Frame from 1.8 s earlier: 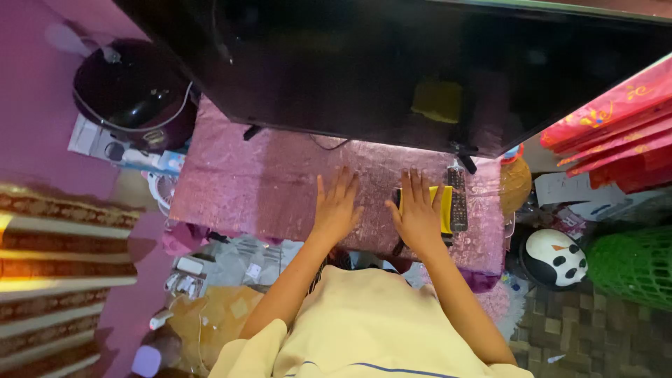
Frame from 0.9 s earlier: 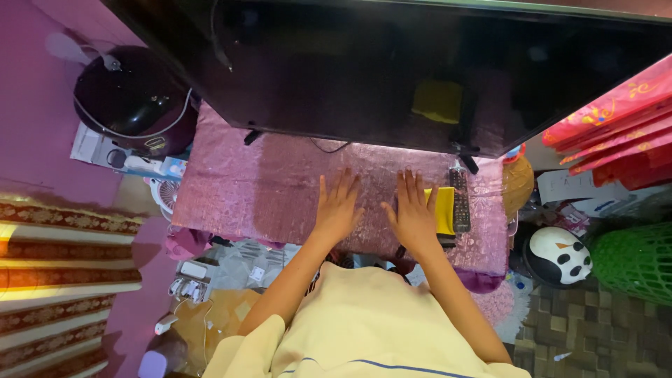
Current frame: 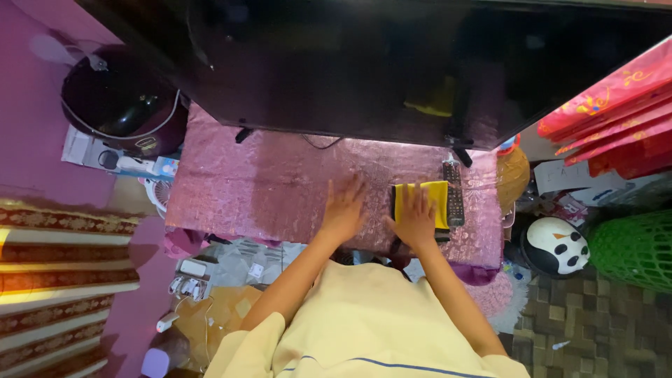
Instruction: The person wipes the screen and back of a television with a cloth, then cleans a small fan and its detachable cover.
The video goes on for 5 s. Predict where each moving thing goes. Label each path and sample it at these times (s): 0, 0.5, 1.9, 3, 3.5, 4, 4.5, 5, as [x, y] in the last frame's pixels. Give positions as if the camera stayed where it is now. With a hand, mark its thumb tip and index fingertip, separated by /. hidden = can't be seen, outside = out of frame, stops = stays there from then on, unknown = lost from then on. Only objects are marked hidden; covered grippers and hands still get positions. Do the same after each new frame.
yellow and black cleaning cloth: [428, 204] [425, 202] outside outside outside outside outside outside
black power cord with plug: [193, 38] [193, 38] [193, 38] outside outside outside outside [49, 17]
left hand: [366, 216]/[365, 184] [367, 221]/[372, 198] [365, 33]/outside [222, 27]/outside [146, 9]/outside outside outside [146, 52]/[151, 52]
right hand: [384, 218]/[406, 184] [400, 210]/[403, 187] [452, 28]/outside [587, 5]/outside outside [172, 26]/outside outside [112, 20]/outside

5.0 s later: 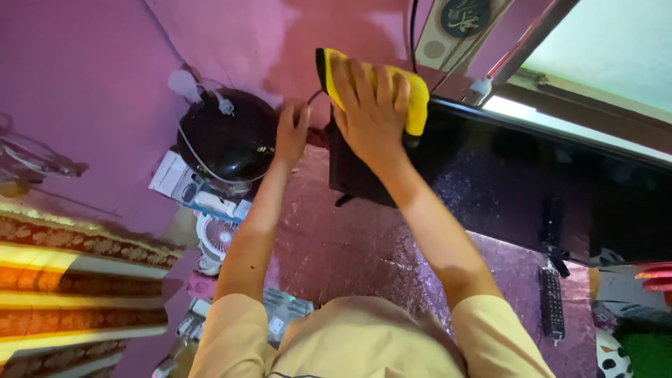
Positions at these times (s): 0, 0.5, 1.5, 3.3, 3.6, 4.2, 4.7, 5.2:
yellow and black cleaning cloth: [376, 92] [509, 117] [641, 147] [671, 189] [393, 125] [530, 148] [555, 159] [611, 137]
black power cord with plug: [313, 98] [317, 189] stops
left hand: [306, 109]/[306, 108] [321, 199]/[319, 200] [302, 63]/[347, 69] [339, 76]/[349, 75] [334, 73]/[346, 78] [325, 69]/[335, 62] [311, 66]/[305, 54] [541, 149]/[541, 100]
right hand: [339, 99]/[343, 59] [462, 119]/[488, 87] [575, 157]/[660, 157] [637, 179]/[664, 203] [380, 147]/[385, 120] [490, 153]/[532, 138] [518, 165]/[565, 150] [556, 152]/[600, 121]

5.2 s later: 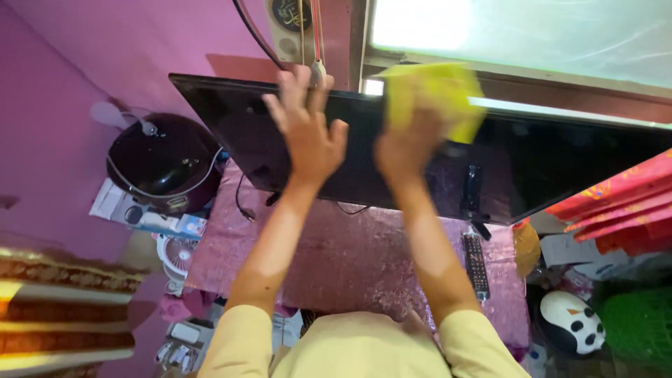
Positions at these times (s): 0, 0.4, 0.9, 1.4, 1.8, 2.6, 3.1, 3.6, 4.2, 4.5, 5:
yellow and black cleaning cloth: [433, 97] [529, 109] [532, 110] [670, 130] [613, 171] [417, 157] [531, 132] [532, 132] [291, 160] [314, 99] [276, 172]
left hand: [344, 117]/[322, 75] [374, 126]/[346, 84] [375, 117]/[349, 86] [370, 113]/[345, 88] [367, 115]/[341, 88] [362, 122]/[342, 92] [362, 119]/[348, 86] [287, 134]/[274, 98] [219, 156]/[225, 137] [216, 155]/[234, 136] [239, 178]/[260, 167]
right hand: [397, 120]/[419, 85] [497, 116]/[512, 96] [481, 125]/[513, 98] [620, 139]/outside [564, 179]/[613, 175] [408, 185]/[406, 157] [469, 133]/[513, 131] [483, 145]/[528, 149] [294, 180]/[274, 157] [304, 130]/[295, 99] [286, 185]/[267, 165]

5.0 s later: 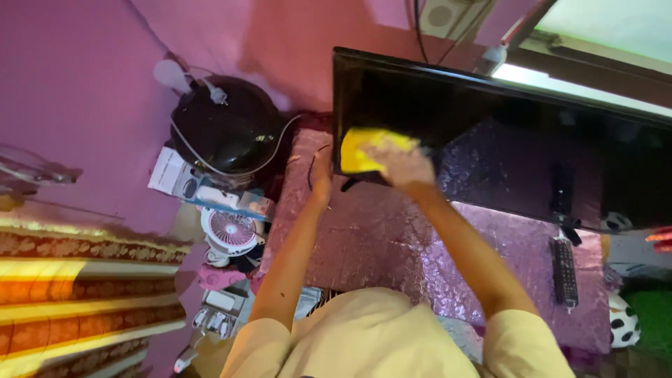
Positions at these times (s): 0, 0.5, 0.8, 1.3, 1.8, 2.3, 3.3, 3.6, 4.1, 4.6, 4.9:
yellow and black cleaning cloth: [374, 150] [353, 153] [351, 151] [354, 175] [439, 126] [397, 179] [455, 188] [520, 160] [546, 162] [572, 176] [581, 187]
left hand: [318, 148]/[337, 137] [314, 156]/[335, 147] [315, 160]/[335, 154] [322, 162]/[342, 157] [325, 140]/[341, 129] [333, 125]/[336, 106] [415, 155]/[374, 132] [459, 175]/[435, 139] [537, 173]/[539, 143] [544, 175]/[551, 164] [545, 183]/[559, 174]
right hand: [382, 166]/[367, 142] [358, 174]/[337, 153] [368, 165]/[356, 141] [367, 188]/[351, 173] [440, 144]/[448, 120] [403, 193]/[386, 177] [459, 202]/[446, 186] [524, 183]/[530, 157] [530, 186]/[540, 160] [591, 178]/[588, 160] [607, 185]/[613, 180]

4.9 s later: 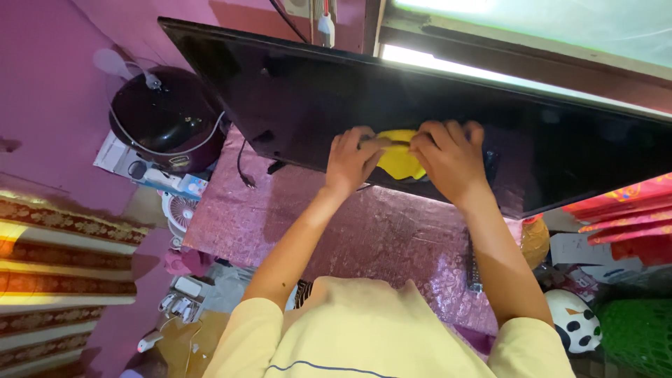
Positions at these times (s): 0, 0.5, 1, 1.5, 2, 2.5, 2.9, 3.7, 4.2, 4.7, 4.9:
yellow and black cleaning cloth: [400, 154] [414, 203] [473, 149] [593, 160] [448, 152] [576, 202] [623, 200] [462, 211] [472, 206] [380, 197] [410, 205]
black remote control: [475, 273] [475, 273] [475, 273] [475, 273] [475, 273] [475, 273] [475, 273] [475, 260] stops
left hand: [381, 155]/[386, 145] [393, 187]/[385, 178] [424, 150]/[433, 133] [385, 144]/[393, 118] [379, 152]/[377, 117] [381, 152]/[377, 117] [383, 154]/[380, 120] [381, 155]/[378, 126] [347, 199]/[351, 169] [329, 211]/[322, 182] [321, 195]/[305, 174]
right hand: [414, 150]/[414, 144] [439, 201]/[451, 181] [492, 163]/[495, 176] [543, 152]/[601, 161] [421, 159]/[452, 131] [538, 189]/[546, 195] [573, 186]/[602, 198] [441, 211]/[473, 211] [457, 206]/[492, 209] [374, 202]/[399, 190] [429, 196]/[445, 194]

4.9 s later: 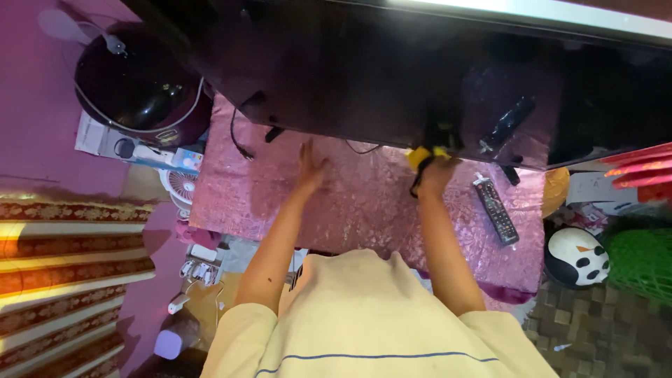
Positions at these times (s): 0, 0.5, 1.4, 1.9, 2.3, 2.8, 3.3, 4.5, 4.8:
yellow and black cleaning cloth: [426, 162] [400, 157] [281, 149] [273, 150] [311, 156] [398, 163] [511, 181] [537, 186] [584, 183]
left hand: [330, 158]/[311, 135] [292, 150]/[289, 136] [255, 146]/[266, 144] [248, 144]/[263, 145] [263, 135]/[276, 132] [303, 142]/[287, 127] [383, 176]/[374, 149] [412, 192]/[410, 172] [424, 186]/[423, 160]
right hand: [448, 151]/[466, 147] [429, 145]/[410, 142] [292, 142]/[290, 132] [278, 142]/[276, 135] [319, 144]/[315, 137] [417, 155]/[411, 144] [531, 170]/[525, 155] [553, 185]/[555, 176] [585, 185]/[597, 176]

